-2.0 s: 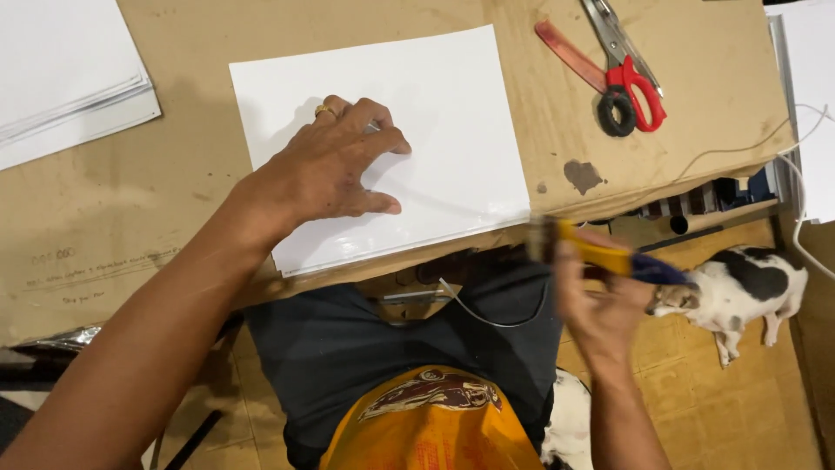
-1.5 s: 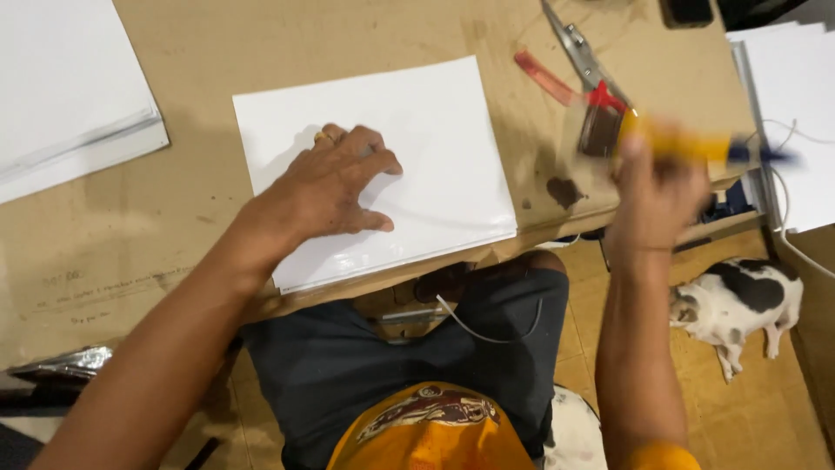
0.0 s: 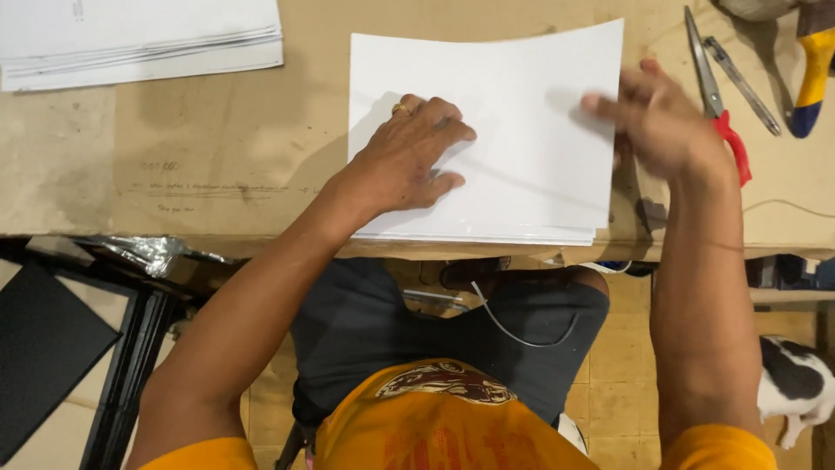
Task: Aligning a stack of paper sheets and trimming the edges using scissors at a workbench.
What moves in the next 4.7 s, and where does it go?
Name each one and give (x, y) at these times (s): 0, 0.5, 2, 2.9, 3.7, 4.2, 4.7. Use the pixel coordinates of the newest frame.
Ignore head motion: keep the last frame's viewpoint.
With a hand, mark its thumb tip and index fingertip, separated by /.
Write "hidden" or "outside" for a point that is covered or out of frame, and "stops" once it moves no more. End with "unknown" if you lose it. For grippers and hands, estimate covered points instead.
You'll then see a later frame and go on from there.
stack of printed pages: hidden (479, 233) (392, 202) (360, 186) (453, 166) stops
folded white paper sheet: (483, 134) (572, 75) hidden (698, 81) (698, 47) (630, 47) outside
folded white paper sheet: hidden (455, 184) (380, 85) (330, 70) (474, 132) (513, 153) (481, 33)
left hand: (455, 181)/(470, 141) (306, 42)/(296, 39) (196, 61)/(171, 34) (187, 88)/(174, 57) (344, 109)/(303, 42) (312, 121)/(265, 43) (240, 120)/(336, 167)
right hand: (585, 96)/(601, 84) (652, 110)/(651, 92) (699, 154)/(661, 93) (685, 155)/(659, 98) (679, 111)/(663, 89) (731, 53)/(709, 59) outside

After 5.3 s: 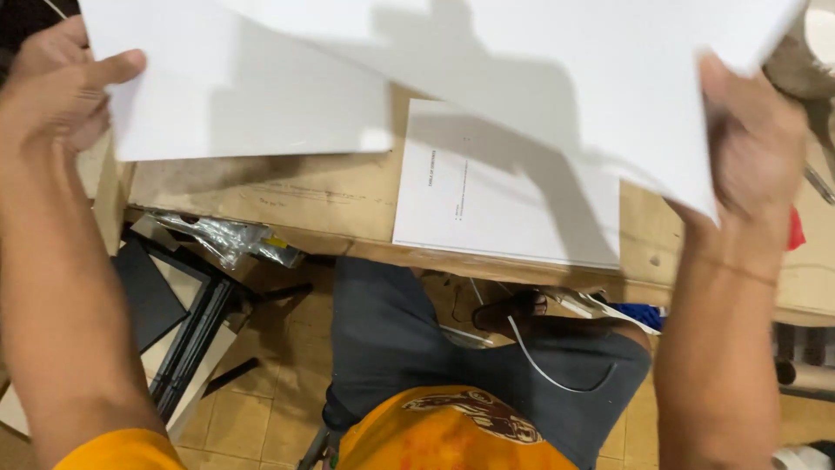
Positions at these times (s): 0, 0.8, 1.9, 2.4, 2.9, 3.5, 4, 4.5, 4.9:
folded white paper sheet: (587, 65) (770, 150) (744, 167) (675, 143) (584, 167) (561, 180) (569, 184) (554, 187) (555, 187)
folded white paper sheet: (241, 85) (237, 112) stops
left hand: (149, 60)/(136, 24) (412, 175)/(412, 140) (531, 197)/(522, 123) (578, 194)/(604, 137) (447, 186)/(427, 187) (448, 198)/(430, 189) (432, 243)/(440, 207) (424, 252)/(428, 235) (422, 252)/(427, 240)
right hand: (698, 63)/(681, 17) (785, 264)/(783, 244) (810, 251)/(816, 221) (793, 195)/(787, 180) (707, 218)/(689, 222) (638, 219)/(643, 209) stops

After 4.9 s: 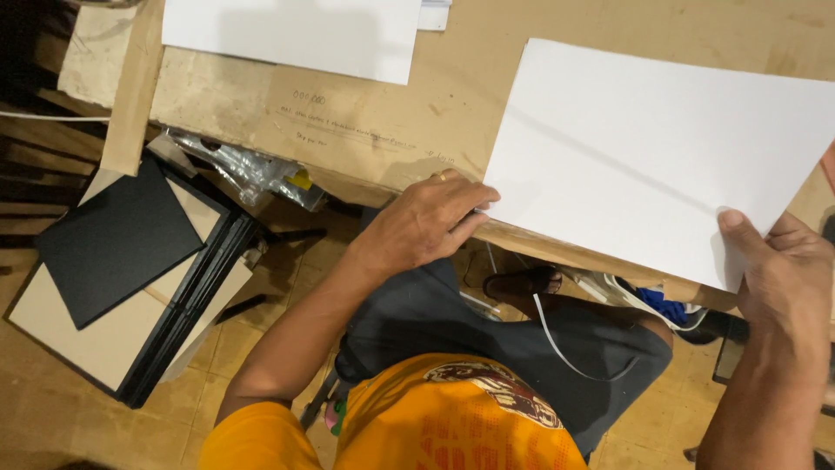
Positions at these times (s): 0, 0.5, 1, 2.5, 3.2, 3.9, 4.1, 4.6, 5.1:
folded white paper sheet: (650, 162) (632, 164) (630, 163) (617, 158) stops
left hand: (482, 216)/(494, 204) (476, 216)/(489, 220) (465, 214)/(481, 222) (454, 216)/(490, 209) (448, 224)/(486, 220) (468, 194)/(471, 215) (471, 196)/(467, 223) (463, 198)/(472, 212) (470, 227)/(477, 207)
right hand: (725, 213)/(732, 202) (740, 223)/(755, 209) (736, 216)/(753, 207) (703, 290)/(715, 275) (679, 304)/(706, 278) (707, 280)/(702, 276) (702, 280)/(703, 274) (703, 281)/(700, 273) (706, 290)/(699, 273)

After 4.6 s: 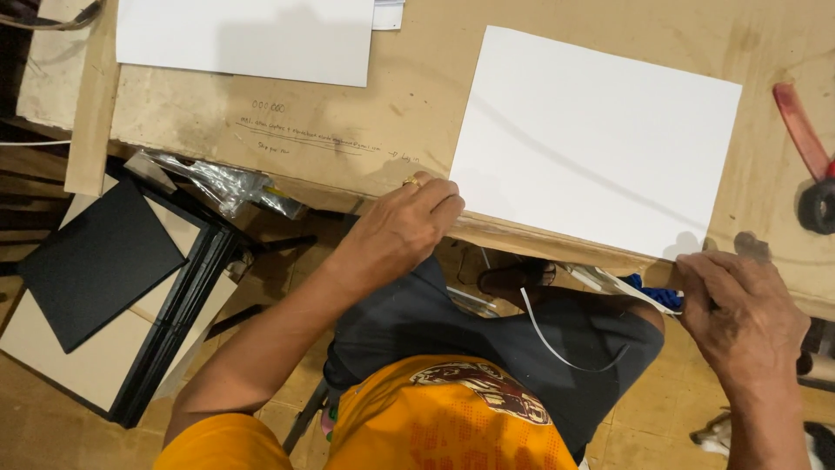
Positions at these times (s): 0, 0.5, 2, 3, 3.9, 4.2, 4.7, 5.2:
clear ballpoint pen: outside outside outside outside (695, 166) (643, 110) (646, 117) (645, 122)
stack of printed pages: (595, 144) (595, 142) (595, 142) (595, 142) (554, 150) stops
folded white paper sheet: (595, 144) (595, 142) (595, 142) (595, 142) (554, 150) stops
left hand: (437, 197)/(447, 211) (448, 226)/(452, 205) (495, 247)/(514, 215) (576, 264)/(580, 229) (513, 246)/(531, 222) (525, 239)/(536, 213) stops
right hand: (691, 266)/(688, 258) (695, 275)/(686, 258) (624, 273)/(637, 238) (826, 206)/(809, 201) (624, 161)/(617, 146) (574, 125)/(564, 120) (582, 139)/(571, 140) (583, 145)/(576, 150)

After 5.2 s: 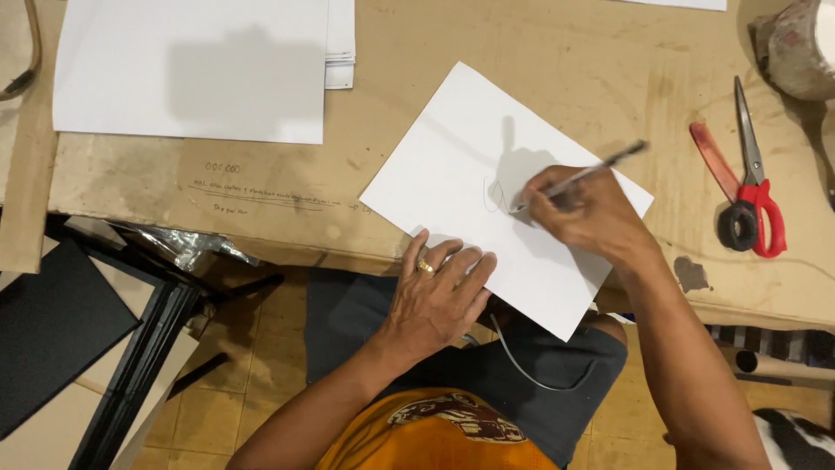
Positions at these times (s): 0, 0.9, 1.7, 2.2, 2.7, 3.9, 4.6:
clear ballpoint pen: (581, 176) (676, 117) stops
red plastic comb: (715, 161) (715, 161) (715, 160) (616, 229) (592, 270) (699, 210) (707, 213)
stack of printed pages: (506, 201) (673, 132) (529, 191) (528, 190) (528, 190) (528, 190) (521, 197)
folded white paper sheet: (506, 201) (673, 132) (529, 191) (528, 190) (528, 190) (528, 190) (522, 197)
left hand: (487, 285)/(493, 258) (598, 132)/(672, 106) (594, 316)/(592, 258) (458, 294)/(462, 268) (451, 292)/(455, 273) (455, 283)/(472, 254) (446, 271)/(446, 259)
right hand: (530, 194)/(524, 198) (802, 207)/(791, 244) (743, 188)/(742, 181) (653, 280)/(659, 264) (586, 319)/(593, 265) (734, 235)/(745, 215) (612, 294)/(607, 272)

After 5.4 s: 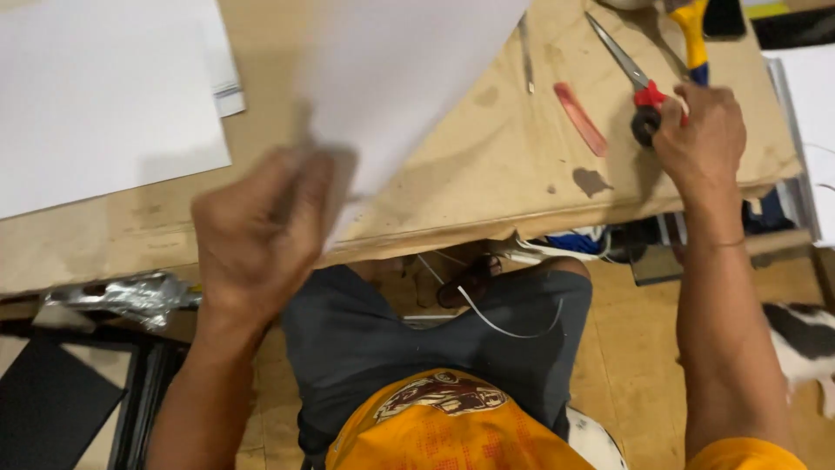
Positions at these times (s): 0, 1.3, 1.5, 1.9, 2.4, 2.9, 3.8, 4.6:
red and black scissors: (646, 91) (527, 347) (520, 354) (517, 350) (512, 345) (515, 347) (515, 349) (517, 340)
stack of printed pages: (391, 91) (389, 179) (394, 178) (423, 189) (429, 193) (431, 190) (433, 191) (437, 219)
left hand: (329, 171)/(331, 166) (443, 313)/(443, 299) (462, 257)/(451, 244) (490, 268)/(480, 254) (495, 276)/(488, 266) (497, 276)/(489, 269) (466, 275)/(457, 282) (466, 304)/(462, 301)
right hand: (671, 104)/(674, 98) (524, 395)/(505, 388) (515, 401)/(500, 400) (511, 386)/(497, 396) (504, 380)/(492, 387) (498, 382)/(499, 403) (495, 387)/(501, 399) (495, 371)/(495, 395)

